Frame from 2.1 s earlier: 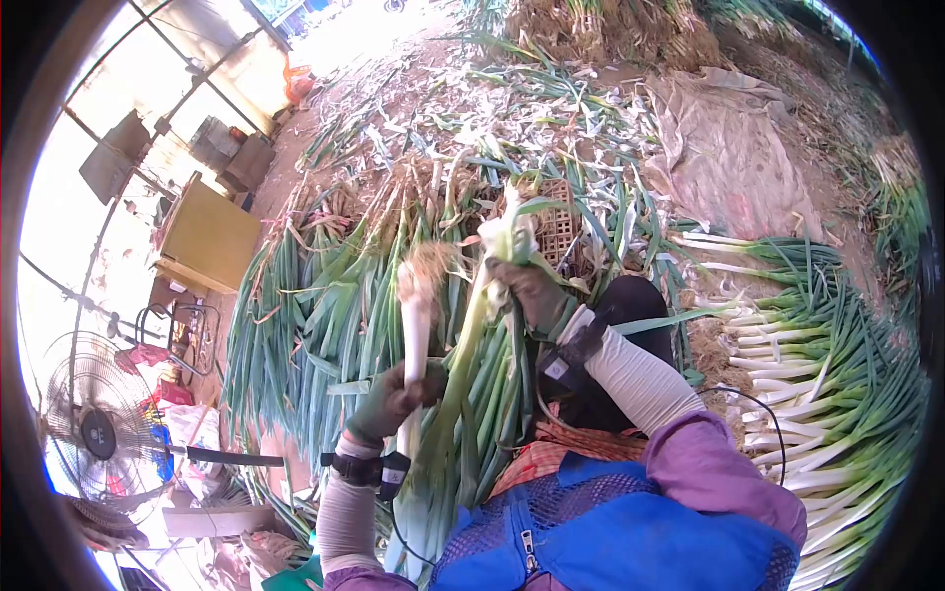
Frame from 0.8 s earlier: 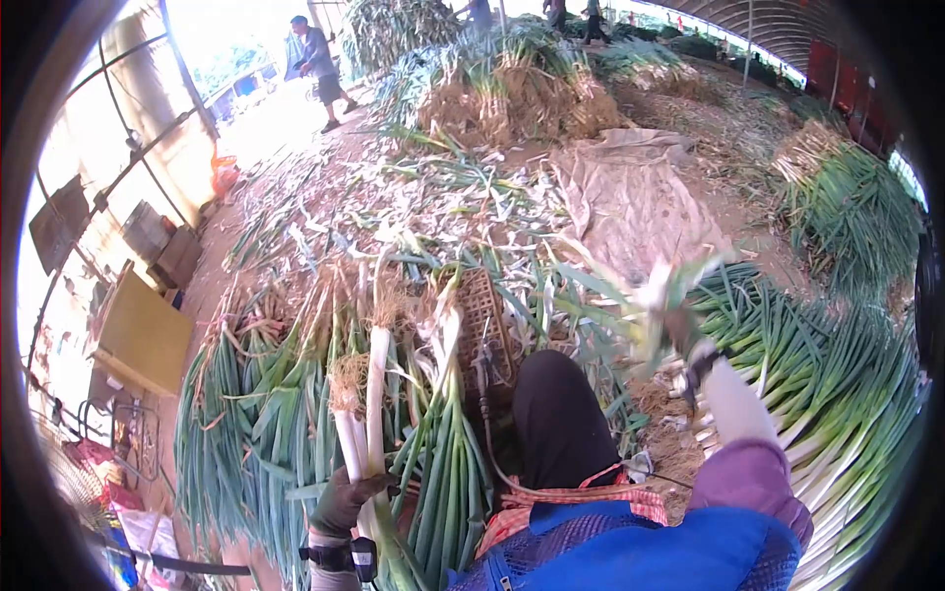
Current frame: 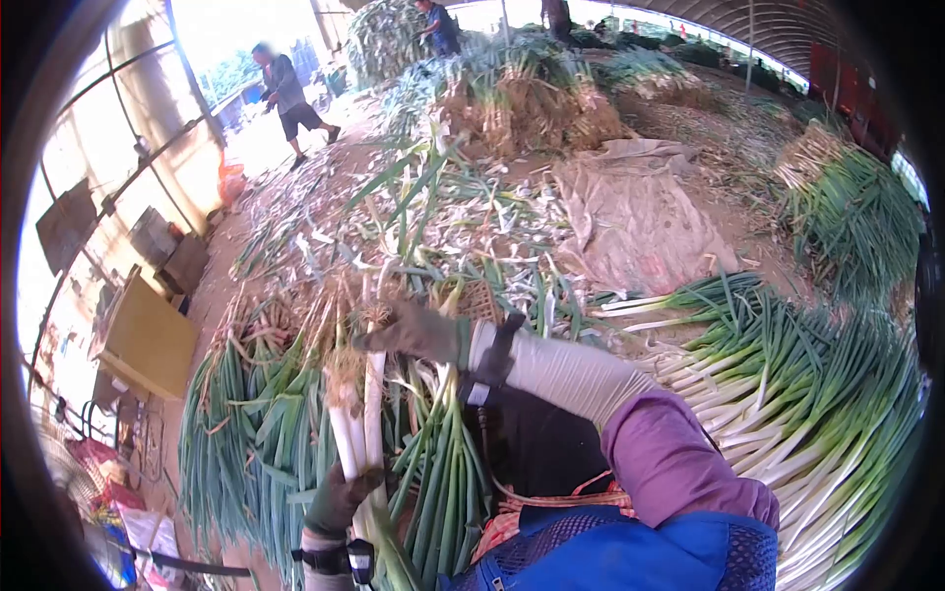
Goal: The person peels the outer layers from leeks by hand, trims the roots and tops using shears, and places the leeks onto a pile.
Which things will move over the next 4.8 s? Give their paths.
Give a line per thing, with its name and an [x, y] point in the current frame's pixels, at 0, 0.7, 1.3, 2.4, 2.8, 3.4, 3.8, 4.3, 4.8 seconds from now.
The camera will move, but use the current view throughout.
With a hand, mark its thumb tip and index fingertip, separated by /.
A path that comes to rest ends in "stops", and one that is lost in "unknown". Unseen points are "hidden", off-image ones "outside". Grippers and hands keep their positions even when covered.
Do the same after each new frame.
bunch of white-stemmed leeks: [372, 510] [361, 503] [416, 475] [862, 505] [868, 493] [845, 466] hidden hidden hidden
bunch of long leeks: [446, 414] [446, 414] [446, 414] [446, 414] [446, 414] [446, 414] [445, 420] [442, 437] [442, 434]
left hand: [377, 471]/[379, 465] [358, 446]/[340, 419] [416, 463]/[406, 425] [446, 405]/[447, 402] [438, 420]/[430, 416] [457, 435]/[441, 414] [461, 432]/[447, 409] [426, 469]/[429, 452] [448, 448]/[437, 410]
right hand: [378, 347]/[351, 314] [336, 351]/[316, 347] [438, 388]/[433, 382] [813, 555]/[818, 557] [824, 547]/[831, 549] [825, 504]/[833, 511] [736, 386]/[743, 375] [442, 399]/[423, 398] [448, 406]/[431, 407]

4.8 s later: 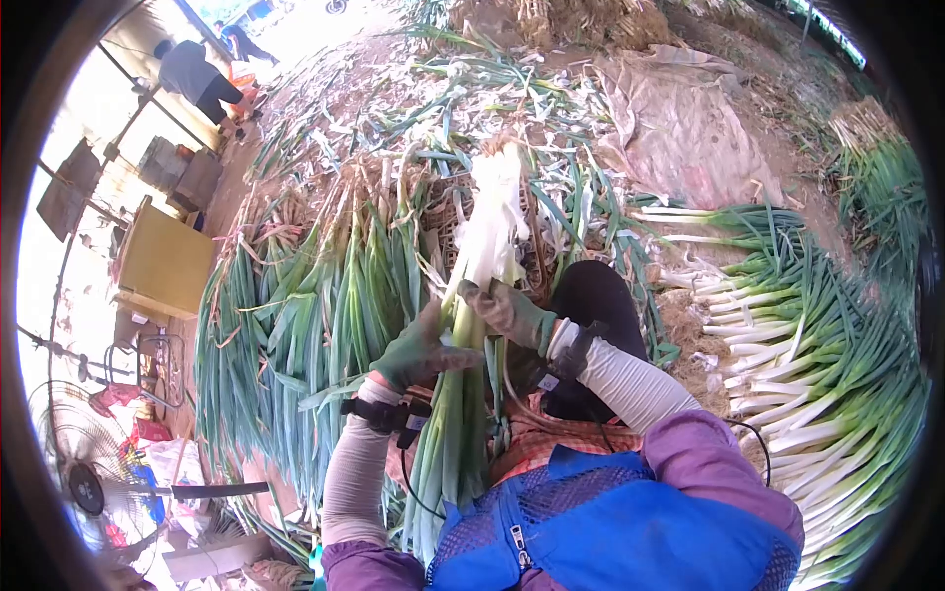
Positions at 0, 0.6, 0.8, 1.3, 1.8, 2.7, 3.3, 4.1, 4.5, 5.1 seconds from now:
bunch of long leeks: [465, 337] [412, 359] [395, 357] [404, 368] [369, 400] [412, 385] [427, 398] [396, 421] [392, 396] [337, 439]
handful of leek skins and leaves: hidden [466, 238] [470, 211] [465, 210] [594, 87] [484, 192] [551, 146] [524, 276] [526, 122] [376, 375]
left hand: [471, 355]/[461, 308] [442, 359]/[422, 309] [414, 354]/[406, 324] [423, 377]/[421, 355] [377, 398]/[391, 379] [434, 373]/[430, 363] [450, 393]/[448, 378] [398, 427]/[421, 398] [408, 384]/[422, 368] [340, 431]/[349, 417]
right hand: [474, 304]/[454, 305] [427, 321]/[430, 318] [474, 232]/[469, 229] [455, 256]/[428, 228] [577, 96]/[558, 88] [455, 230]/[445, 220] [552, 152]/[555, 162] [492, 289]/[463, 283] [506, 170]/[509, 169] [402, 412]/[374, 398]

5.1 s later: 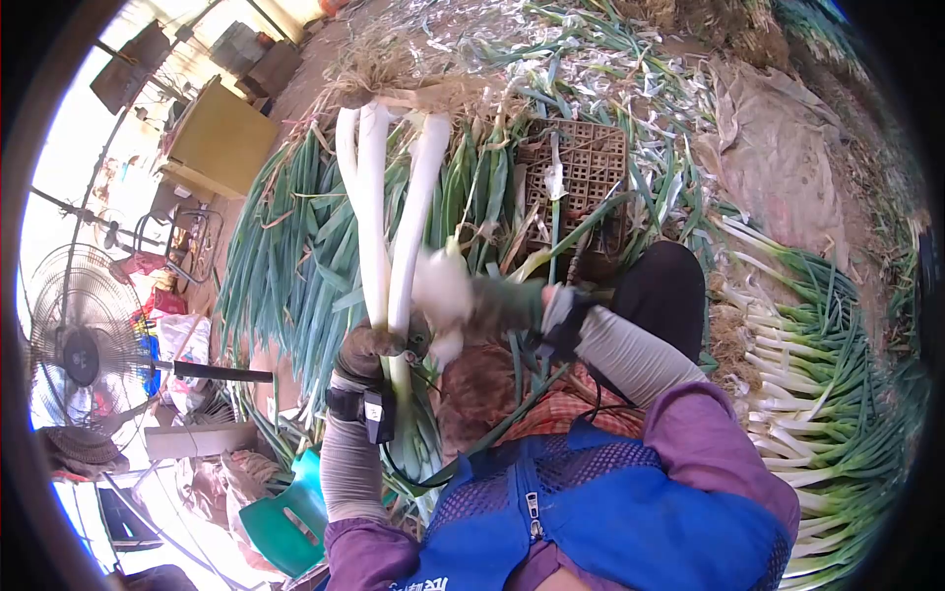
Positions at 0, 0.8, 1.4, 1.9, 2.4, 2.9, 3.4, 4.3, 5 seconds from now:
bunch of long leeks: [393, 352] [284, 345] [403, 296] [426, 313] [434, 322] [484, 200] hidden outside hidden
handful of leek skins and leaves: [443, 293] [811, 170] [713, 332] hidden hidden hidden hidden hidden hidden
metal trimming tool with hose: hidden [590, 226] [590, 226] [590, 226] [590, 226] [590, 226] [590, 226] hidden [575, 181]
left hand: [394, 344]/[405, 329] [280, 324]/[283, 304] [416, 277]/[425, 270] [437, 301]/[457, 289] [450, 309]/[463, 301] [525, 192]/[527, 171] [519, 250]/[496, 204] [563, 317]/[565, 307] [569, 304]/[568, 293]
right hand: [459, 338]/[434, 316] [801, 189]/[815, 182] [713, 281]/[720, 258] [460, 133]/[451, 92] [663, 89]/[665, 72] [514, 92]/[492, 86] unknown

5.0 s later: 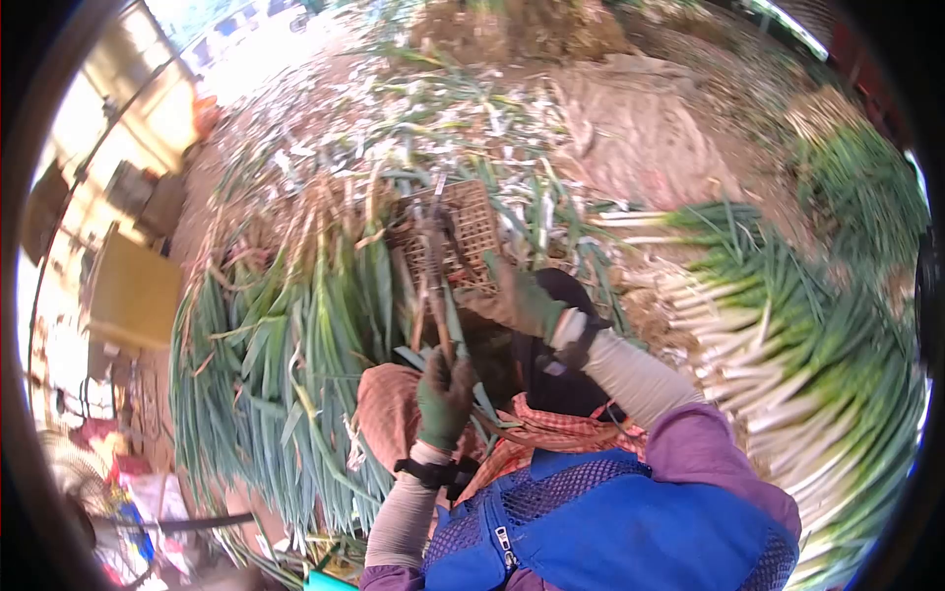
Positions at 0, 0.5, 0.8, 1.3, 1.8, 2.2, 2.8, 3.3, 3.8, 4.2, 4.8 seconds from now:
metal trimming tool with hose: [434, 251] [450, 291] [451, 308] [455, 313] [484, 330] [488, 359] [479, 350] [492, 373] [466, 307] [470, 337] [472, 305]
leek with curved stem: hidden [371, 249] [371, 249] [357, 268] [410, 320] [436, 326] [429, 332] [432, 333] [443, 332] [438, 333] [450, 348]
left hand: [464, 361]/[460, 352] [419, 333]/[409, 328] [394, 287]/[358, 276] [335, 266]/[324, 255] [434, 374]/[390, 352] [432, 360]/[426, 364] [448, 399]/[436, 395] [436, 378]/[445, 398] [462, 391]/[458, 400] [460, 395]/[454, 406] [462, 422]/[454, 424]
right hand: [468, 300]/[485, 252] [453, 322]/[472, 289] [455, 325]/[462, 297] [462, 322]/[467, 302] [482, 354]/[487, 351] [500, 395]/[507, 372] [491, 388]/[502, 362] [510, 410]/[517, 373] [474, 331]/[490, 316] [480, 362]/[491, 343] [471, 325]/[490, 317]

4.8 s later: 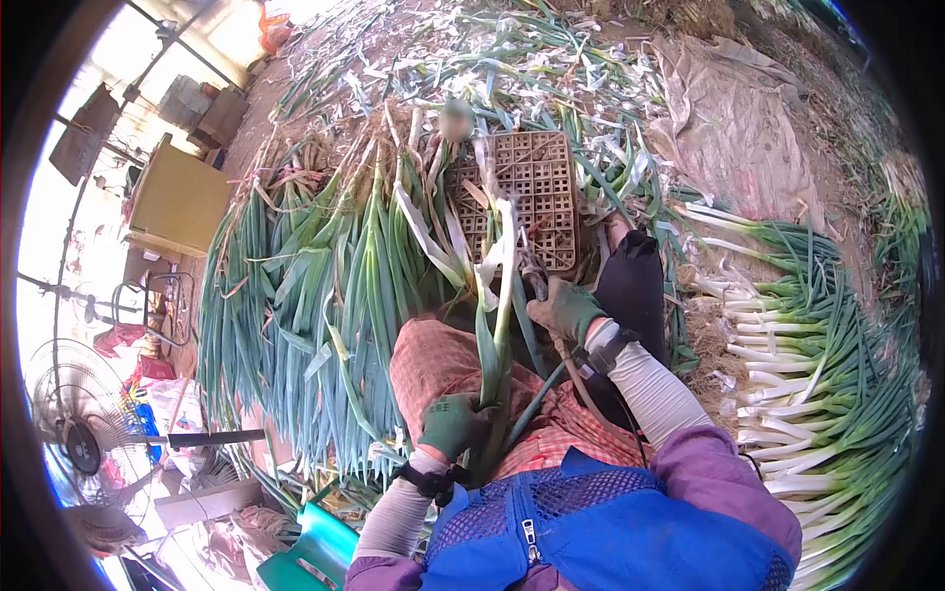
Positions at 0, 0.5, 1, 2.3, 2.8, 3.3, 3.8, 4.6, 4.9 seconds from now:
metal trimming tool with hose: [534, 276] [525, 274] [533, 270] [531, 338] [513, 278] [516, 319] [528, 337] [501, 250] [522, 248]
leek with curved stem: [501, 325] [495, 322] [521, 325] stops
straight leek with green leaves: hidden hidden [370, 236] [483, 277] [489, 293] [474, 311] [474, 308] [490, 311] [509, 312]
left hand: [494, 410]/[486, 406] [488, 402]/[478, 405] [378, 270]/[347, 261] [490, 309]/[489, 305] [496, 327]/[500, 323] [471, 314]/[471, 306] [479, 317]/[477, 303] [501, 339]/[487, 331] [515, 350]/[502, 333]
right hand: [530, 305]/[551, 298] [525, 303]/[542, 292] [530, 296]/[549, 282] [546, 391]/[559, 362] [510, 301]/[531, 295] [521, 346]/[535, 341] [538, 371]/[551, 357] [505, 276]/[527, 273] [524, 275]/[541, 267]

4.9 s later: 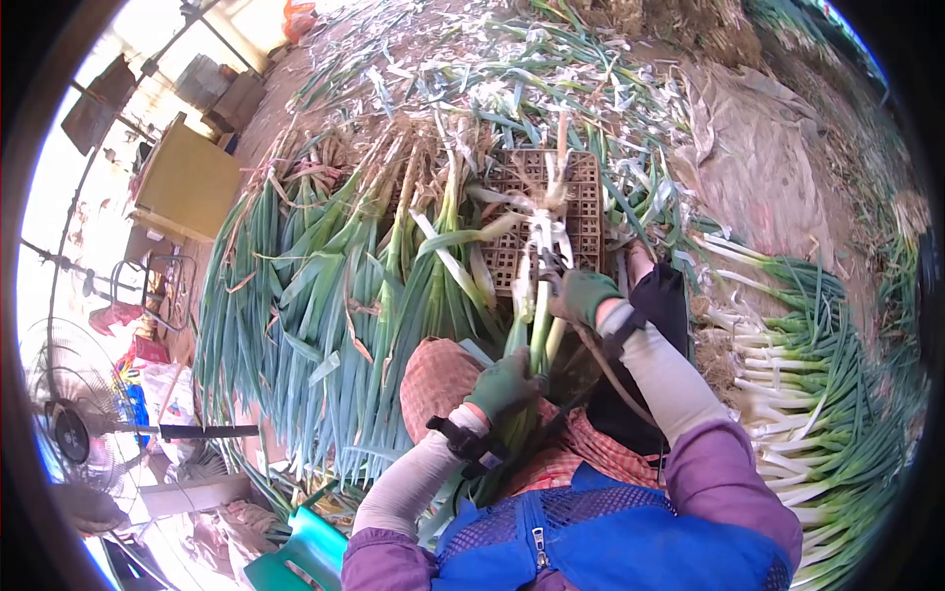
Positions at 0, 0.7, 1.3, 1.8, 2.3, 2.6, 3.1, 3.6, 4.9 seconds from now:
metal trimming tool with hose: [552, 273] [556, 273] [562, 282] [571, 347] [575, 366] [572, 371] [553, 299] [603, 302] [560, 307]
straight leek with green leaves: [537, 340] [506, 321] stops
thin leek with dry skin: hidden [451, 203] [431, 158] [469, 247] [504, 310] [510, 324] [523, 336] [387, 149] hidden
slender leek with green leaves: hidden hidden hidden [463, 214] [463, 214] [463, 214] [463, 214] [463, 214] [387, 130]
left hand: [539, 377]/[526, 358] [462, 234]/[443, 210] [452, 180]/[430, 165] [484, 251]/[477, 254] [510, 310]/[508, 317] [508, 318]/[507, 328] [525, 340]/[510, 338] [417, 113]/[412, 94] [379, 163]/[367, 145]
right hand: [553, 302]/[569, 294] [556, 305]/[565, 282] [561, 306]/[576, 301] [574, 385]/[588, 372] [576, 403]/[587, 382] [576, 416]/[587, 390] [554, 332]/[573, 328] [591, 318]/[593, 322] [558, 341]/[566, 320]

